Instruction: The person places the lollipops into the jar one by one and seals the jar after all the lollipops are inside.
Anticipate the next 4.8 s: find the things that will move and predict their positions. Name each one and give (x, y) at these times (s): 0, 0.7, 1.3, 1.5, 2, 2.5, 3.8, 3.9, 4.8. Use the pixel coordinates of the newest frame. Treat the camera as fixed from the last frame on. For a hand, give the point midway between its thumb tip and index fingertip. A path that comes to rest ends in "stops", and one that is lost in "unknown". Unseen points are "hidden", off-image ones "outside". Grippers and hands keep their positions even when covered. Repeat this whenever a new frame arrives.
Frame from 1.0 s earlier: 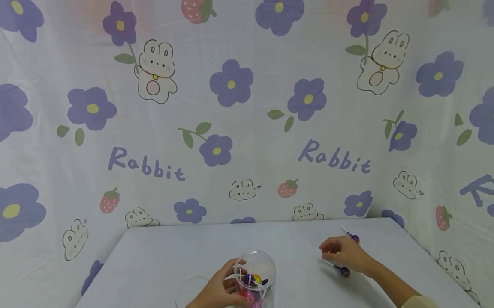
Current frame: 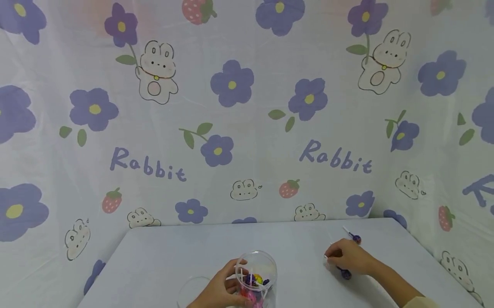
purple lollipop: (345, 273) (329, 255) (312, 245) (305, 243) (285, 242) (263, 258) hidden hidden hidden
right hand: (324, 250) (333, 235) (323, 229) (317, 225) (299, 223) (279, 234) (279, 238) (283, 236) (318, 213)

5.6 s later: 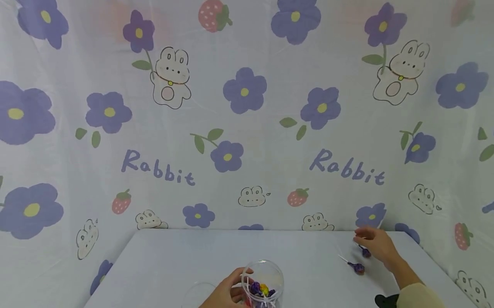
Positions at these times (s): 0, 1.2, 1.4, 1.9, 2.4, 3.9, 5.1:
purple lollipop: (365, 252) (358, 247) (356, 245) (348, 239) (325, 237) (262, 274) hidden
right hand: (349, 228) (352, 230) (352, 229) (347, 227) (329, 226) (272, 254) (281, 244)

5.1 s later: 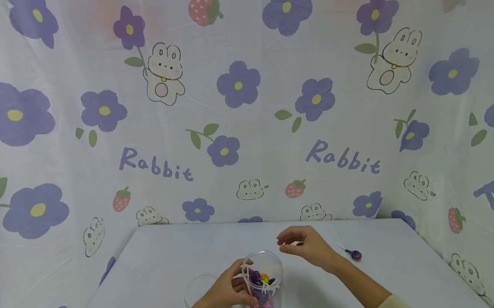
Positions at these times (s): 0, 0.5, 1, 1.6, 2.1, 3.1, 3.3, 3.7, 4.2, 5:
purple lollipop: (355, 255) (355, 255) (355, 255) (355, 255) (350, 249) (340, 238) (337, 234) (322, 233) (297, 235) (279, 245)
right hand: (279, 236) (296, 228) (313, 224) (335, 232) (335, 237) (346, 224) (344, 223) (331, 221) (311, 221) (294, 228)

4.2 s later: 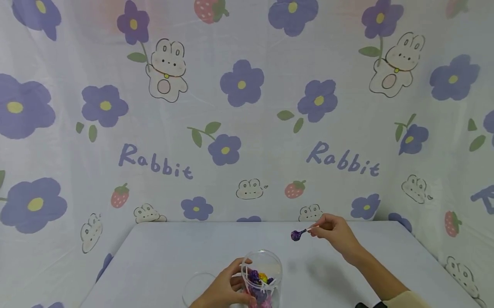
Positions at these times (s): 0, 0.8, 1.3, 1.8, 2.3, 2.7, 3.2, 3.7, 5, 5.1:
purple lollipop: (296, 235) (278, 245) (270, 254) (263, 261) (266, 277) stops
left hand: (258, 264) (259, 264) (258, 264) (259, 264) (259, 265) (259, 265) (258, 265) (258, 261) (205, 265) (206, 269)
right hand: (311, 221) (294, 228) (285, 235) (277, 240) (275, 237) (274, 245) (269, 268) (269, 271) stops

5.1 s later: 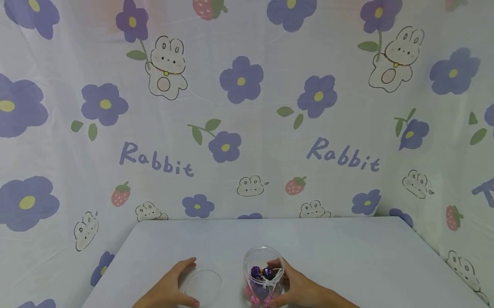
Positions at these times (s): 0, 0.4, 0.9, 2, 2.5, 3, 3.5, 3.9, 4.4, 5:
clear plastic jar lid: (202, 288) (203, 289) (203, 285) (217, 265) (226, 256) (242, 248) (261, 245) (262, 251) (265, 258) (268, 265)
left hand: (207, 266) (210, 272) (211, 266) (229, 249) (233, 242) (245, 235) (258, 234) (268, 239) (277, 249) (281, 254)

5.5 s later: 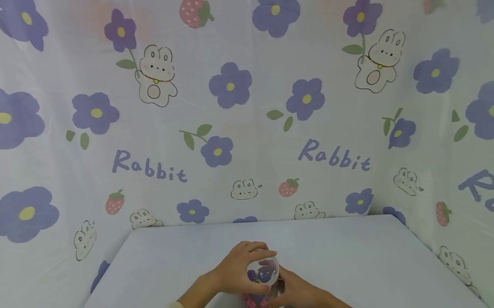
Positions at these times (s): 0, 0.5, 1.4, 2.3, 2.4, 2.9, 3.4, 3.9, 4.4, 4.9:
left hand: (276, 259) (270, 253) (262, 252) (263, 254) (262, 254) (262, 253) (261, 253) (264, 257) (263, 254) (260, 255)

